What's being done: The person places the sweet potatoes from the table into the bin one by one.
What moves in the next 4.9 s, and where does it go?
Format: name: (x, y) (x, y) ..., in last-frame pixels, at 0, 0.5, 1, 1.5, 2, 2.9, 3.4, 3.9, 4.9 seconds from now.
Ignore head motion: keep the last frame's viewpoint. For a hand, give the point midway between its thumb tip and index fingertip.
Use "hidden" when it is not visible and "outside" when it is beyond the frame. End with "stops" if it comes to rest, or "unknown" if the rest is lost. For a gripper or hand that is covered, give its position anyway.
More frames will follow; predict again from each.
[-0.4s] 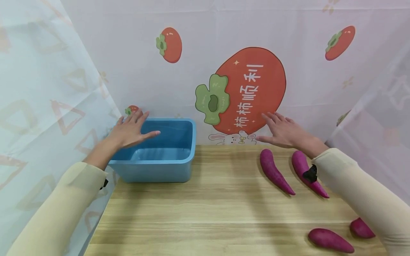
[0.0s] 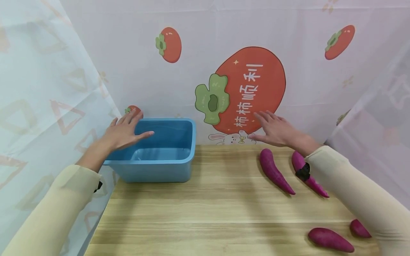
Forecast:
left hand: (146, 123) (140, 123) (135, 124) (132, 127) (130, 127) (126, 128) (123, 127) (123, 128) (119, 130)
right hand: (253, 125) (246, 125) (241, 125) (235, 125) (227, 126) (212, 129) (204, 131) (198, 133) (188, 138)

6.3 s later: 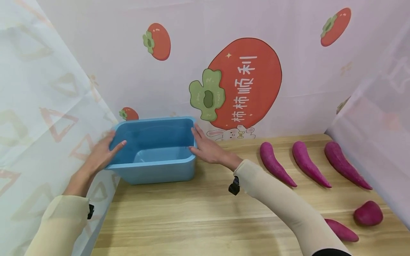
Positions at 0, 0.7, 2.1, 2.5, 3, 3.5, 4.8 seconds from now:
blue plastic bin: (154, 150) (165, 149) (187, 147) (194, 147) (202, 146) (209, 146) (217, 145)
left hand: (117, 136) (130, 136) (152, 136) (160, 135) unknown
right hand: (190, 138) (200, 136) (223, 136) (230, 135) (238, 135) (245, 134) (252, 135)

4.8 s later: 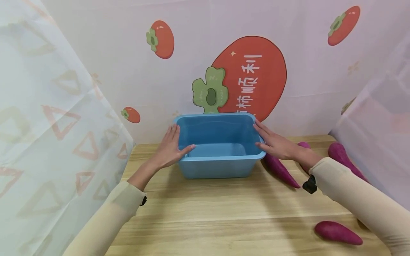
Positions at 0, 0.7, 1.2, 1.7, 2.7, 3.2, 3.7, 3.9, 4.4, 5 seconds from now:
right hand: (255, 135) (258, 137) (265, 142) (271, 151) (288, 180) (297, 196) (300, 207) (303, 213) (306, 219) (307, 223)

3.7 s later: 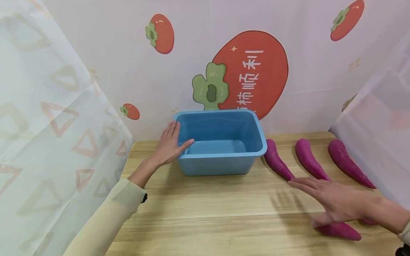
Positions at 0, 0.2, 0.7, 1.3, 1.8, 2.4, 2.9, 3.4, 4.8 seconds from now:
short tapered purple sweet potato: (336, 229) (336, 229) (336, 229) (336, 229) (336, 229) (336, 229) (336, 229) (329, 222) (317, 200)
right hand: (301, 204) (303, 210) (306, 216) (307, 220) (309, 224) (311, 225) (312, 225) (314, 226) (306, 205)

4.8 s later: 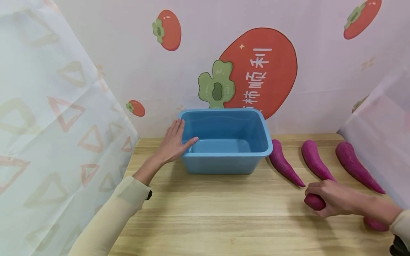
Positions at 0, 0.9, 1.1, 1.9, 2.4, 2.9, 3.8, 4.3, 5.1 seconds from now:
short tapered purple sweet potato: (324, 203) (312, 188) (310, 184) (303, 166) (298, 152) (294, 143) (282, 132) (275, 127) (265, 123)
right hand: (312, 207) (301, 193) (299, 189) (293, 173) (288, 160) (283, 151) (271, 139) (264, 134) (254, 129)

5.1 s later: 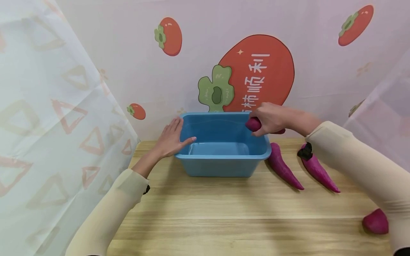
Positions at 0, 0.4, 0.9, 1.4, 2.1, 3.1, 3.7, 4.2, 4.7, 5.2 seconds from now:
short tapered purple sweet potato: (263, 126) (256, 123) (247, 123) (238, 121) (227, 119) (215, 119) (208, 147) stops
right hand: (252, 132) (247, 129) (238, 128) (229, 127) (218, 124) (206, 125) (203, 120) (206, 119) (211, 118) (217, 118)

